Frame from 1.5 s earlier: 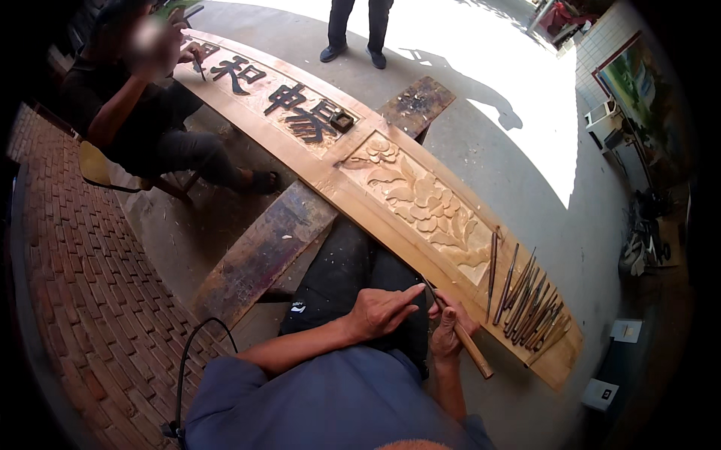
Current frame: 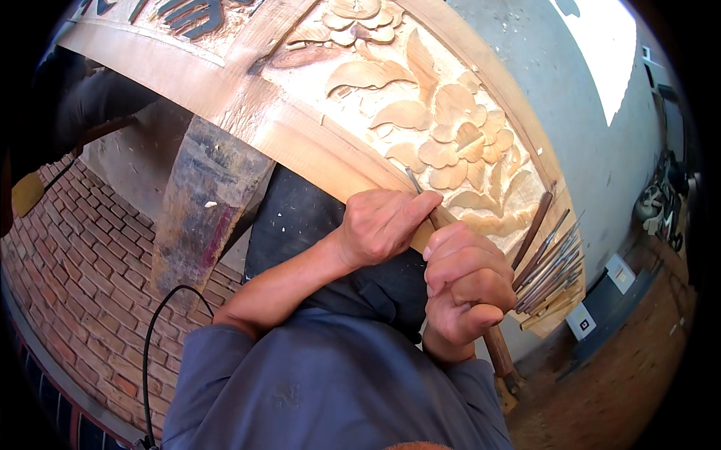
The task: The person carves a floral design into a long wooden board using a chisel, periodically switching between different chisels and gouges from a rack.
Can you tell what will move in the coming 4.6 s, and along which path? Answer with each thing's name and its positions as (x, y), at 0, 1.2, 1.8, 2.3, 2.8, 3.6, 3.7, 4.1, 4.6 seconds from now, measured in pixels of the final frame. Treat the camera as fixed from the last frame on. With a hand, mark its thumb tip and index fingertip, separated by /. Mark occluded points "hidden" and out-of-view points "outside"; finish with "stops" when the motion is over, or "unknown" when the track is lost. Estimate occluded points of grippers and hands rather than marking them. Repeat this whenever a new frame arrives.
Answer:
wooden-handled carving chisel: (462, 270) (464, 280) (467, 258) (469, 252) (466, 272) (460, 259) (460, 258) (460, 254) (480, 231)
left hand: (422, 213)/(437, 192) (417, 212)/(440, 197) (422, 208)/(442, 190) (422, 205)/(441, 181) (424, 214)/(440, 199) (421, 207)/(435, 197) (421, 206)/(435, 196) (421, 203)/(434, 190) (425, 193)/(430, 172)
right hand: (494, 332)/(448, 294) (513, 361)/(465, 308) (527, 332)/(470, 292) (527, 291)/(468, 273) (496, 362)/(460, 308) (494, 383)/(462, 304) (497, 381)/(461, 304) (506, 353)/(458, 298) (493, 216)/(464, 254)

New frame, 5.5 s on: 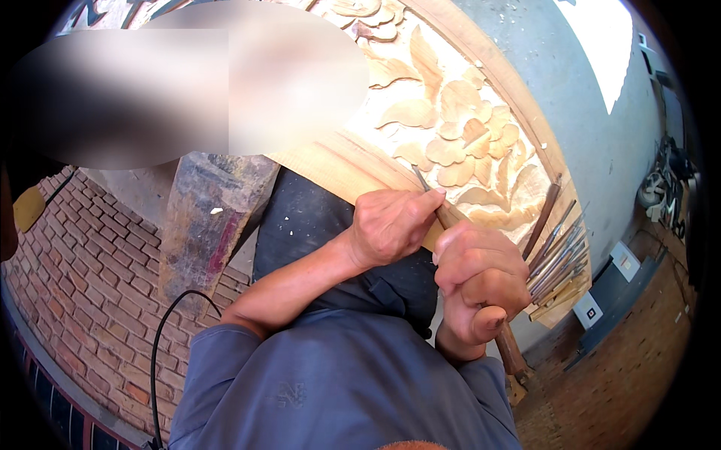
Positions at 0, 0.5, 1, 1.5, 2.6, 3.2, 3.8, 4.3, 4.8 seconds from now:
wooden-handled carving chisel: (471, 261) (468, 234) (474, 250) (459, 235) (454, 229) (464, 229) (458, 221) (460, 243) (467, 249)
left hand: (430, 203)/(441, 191) (433, 202)/(430, 172) (446, 223)/(460, 213) (435, 232)/(459, 211) (432, 216)/(453, 203) (436, 221)/(464, 207) (435, 210)/(460, 196) (432, 218)/(459, 208) (429, 215)/(461, 204)
right hand: (505, 344)/(469, 294) (467, 224)/(448, 248) (514, 291)/(493, 262) (482, 261)/(472, 242) (473, 254)/(464, 236) (487, 264)/(482, 242) (481, 245)/(470, 226) (478, 269)/(478, 248) (485, 274)/(486, 253)

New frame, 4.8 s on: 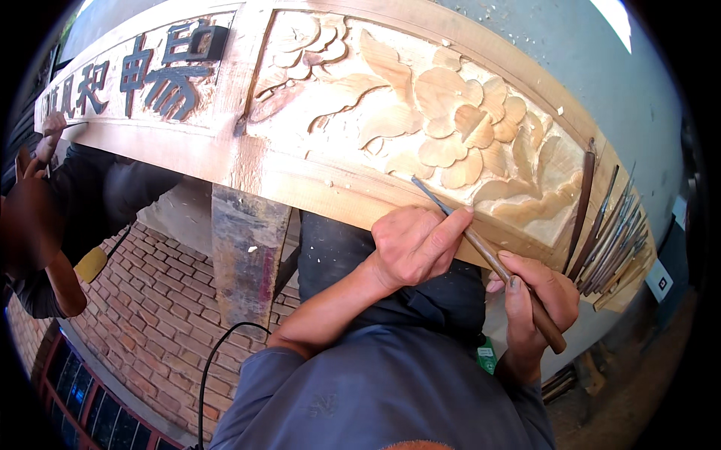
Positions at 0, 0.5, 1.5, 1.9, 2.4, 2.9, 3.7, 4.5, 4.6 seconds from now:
wooden-handled carving chisel: (487, 254) (513, 279) (479, 265) (471, 266) (511, 271) outside (461, 126) (533, 177) (537, 180)
left hand: (447, 222)/(470, 206) (477, 249)/(497, 231) (454, 243)/(479, 236) (453, 255)/(480, 240) outside (432, 242)/(432, 233) (414, 221)/(409, 215) (471, 316)/(470, 300) (473, 313)/(472, 296)
right hand: (509, 280)/(506, 257) (529, 311)/(529, 285) (504, 314)/(498, 282) (465, 308)/(476, 287) (508, 300)/(519, 274) outside (453, 139)/(452, 106) (526, 193)/(535, 172) (531, 195)/(540, 174)

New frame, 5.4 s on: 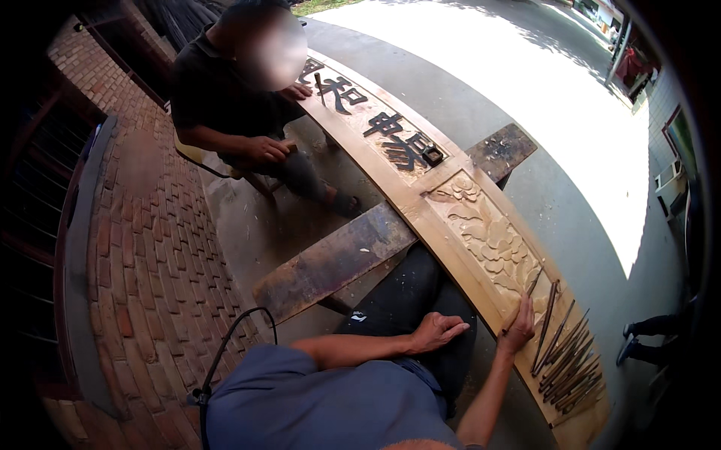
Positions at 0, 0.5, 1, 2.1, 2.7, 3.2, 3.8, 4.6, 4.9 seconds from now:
wooden-handled carving chisel: (522, 301) (522, 294) (525, 294) (525, 292) (504, 287) (500, 278) (507, 271) (516, 289) (502, 288)
left hand: (465, 328)/(457, 330) (449, 304)/(443, 316) (447, 310)/(444, 320) (482, 315)/(480, 297) (480, 291)/(491, 270) (473, 282)/(490, 262) (477, 281)/(493, 260) (492, 305)/(505, 279) (493, 293)/(502, 283)
right hand: (513, 309)/(525, 292) (513, 309)/(521, 294) (517, 311)/(522, 299) (514, 310)/(520, 300) (506, 307)/(503, 299) (503, 287)/(500, 288) (517, 271)/(504, 280) (525, 291)/(515, 297) (486, 310)/(500, 295)

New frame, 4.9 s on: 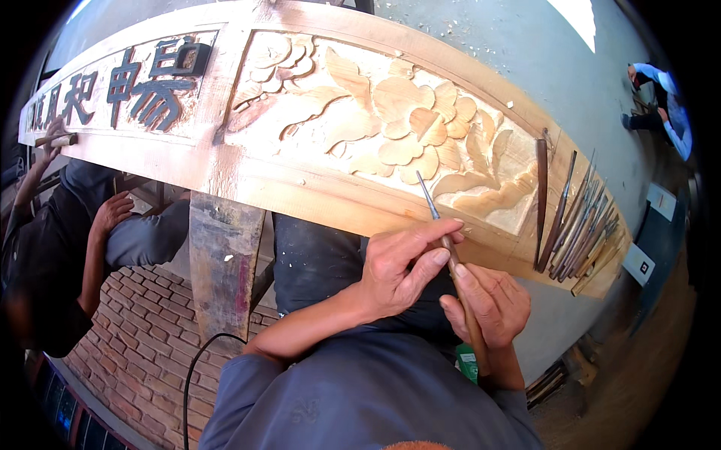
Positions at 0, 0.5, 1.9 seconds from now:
wooden-handled carving chisel: (456, 270) (280, 128) (236, 121)
left hand: (445, 250)/(455, 215) (292, 124)/(301, 109) (361, 164)/(364, 158)
right hand: (439, 293)/(458, 267) (497, 247)/(504, 239) (557, 193)/(562, 203)

